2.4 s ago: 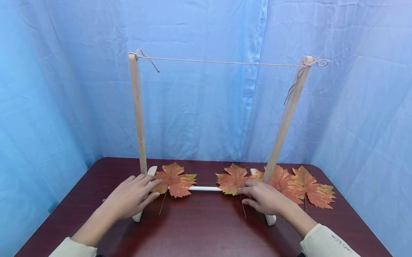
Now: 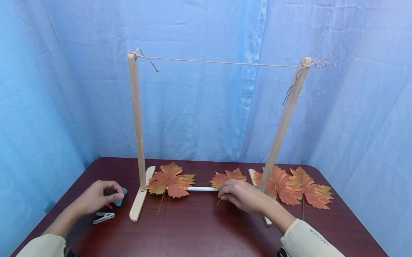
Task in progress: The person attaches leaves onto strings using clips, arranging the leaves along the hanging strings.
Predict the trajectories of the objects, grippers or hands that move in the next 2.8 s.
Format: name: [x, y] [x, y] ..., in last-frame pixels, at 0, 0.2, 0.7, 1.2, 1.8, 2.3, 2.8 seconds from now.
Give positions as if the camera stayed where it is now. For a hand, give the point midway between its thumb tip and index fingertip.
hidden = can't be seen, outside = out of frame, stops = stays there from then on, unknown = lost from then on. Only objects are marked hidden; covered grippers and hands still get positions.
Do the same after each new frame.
orange maple leaf: [229, 178] [227, 176] [239, 200] [231, 186] [229, 174] [236, 168] [241, 160]
turquoise clothespin: [120, 198] [120, 198] [123, 188] [132, 187] [157, 171] [173, 146] [199, 122]
left hand: [129, 195] [130, 189] [132, 182] [140, 181] [165, 172] [183, 148] [209, 123]
right hand: [223, 197] [221, 193] [217, 180] [220, 165] [229, 152] [237, 140] [246, 127]

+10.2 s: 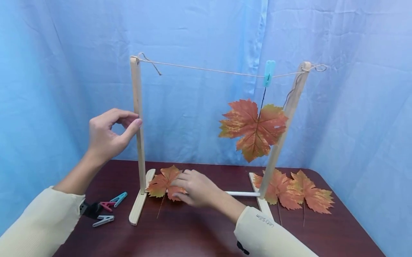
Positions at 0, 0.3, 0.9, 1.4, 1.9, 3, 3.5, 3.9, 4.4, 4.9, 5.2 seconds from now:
orange maple leaf: [164, 183] [164, 183] [164, 183] [169, 179] [178, 179] [201, 180] [208, 175] [211, 173] [208, 179] [203, 182] [203, 178]
turquoise clothespin: [119, 199] [119, 199] [119, 199] [120, 198] [120, 197] [120, 198] [120, 195] [120, 185] [115, 174] [114, 159] [116, 152]
left hand: [143, 119] [133, 137] [127, 170] [125, 196] [125, 199] [124, 201] [123, 198] [122, 186] [120, 170] [120, 155] [123, 148]
right hand: [175, 190] [173, 195] [168, 198] [165, 203] [168, 203] [179, 195] [186, 187] [192, 175] [201, 159] [202, 152] [204, 145]

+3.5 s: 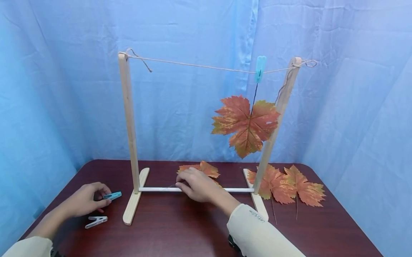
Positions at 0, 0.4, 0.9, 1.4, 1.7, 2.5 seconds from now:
orange maple leaf: [202, 173] [204, 171] [201, 176] [197, 179] [197, 176] [193, 160]
turquoise clothespin: [113, 196] [112, 185] [107, 174] [105, 159] [107, 151] [133, 137]
left hand: [116, 198] [115, 186] [112, 170] [112, 155] [114, 147] [141, 130]
right hand: [181, 185] [186, 173] [194, 157] [196, 150] [197, 143] [203, 126]

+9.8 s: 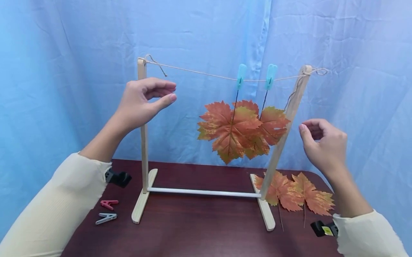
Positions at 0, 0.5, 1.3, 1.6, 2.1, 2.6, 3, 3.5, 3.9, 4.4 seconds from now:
orange maple leaf: [281, 191] [281, 191] [281, 191] [281, 191] [278, 187] [279, 185] [280, 183] [281, 180] [281, 181] [281, 210]
left hand: [179, 93] [152, 124] [125, 176] [116, 195] [113, 204] [114, 202] [115, 204] [115, 211] [110, 216] [107, 216]
right hand: [304, 125] [302, 158] [292, 203] [285, 210] [281, 212] [279, 209] [281, 203] [280, 199] [275, 200] [263, 197]

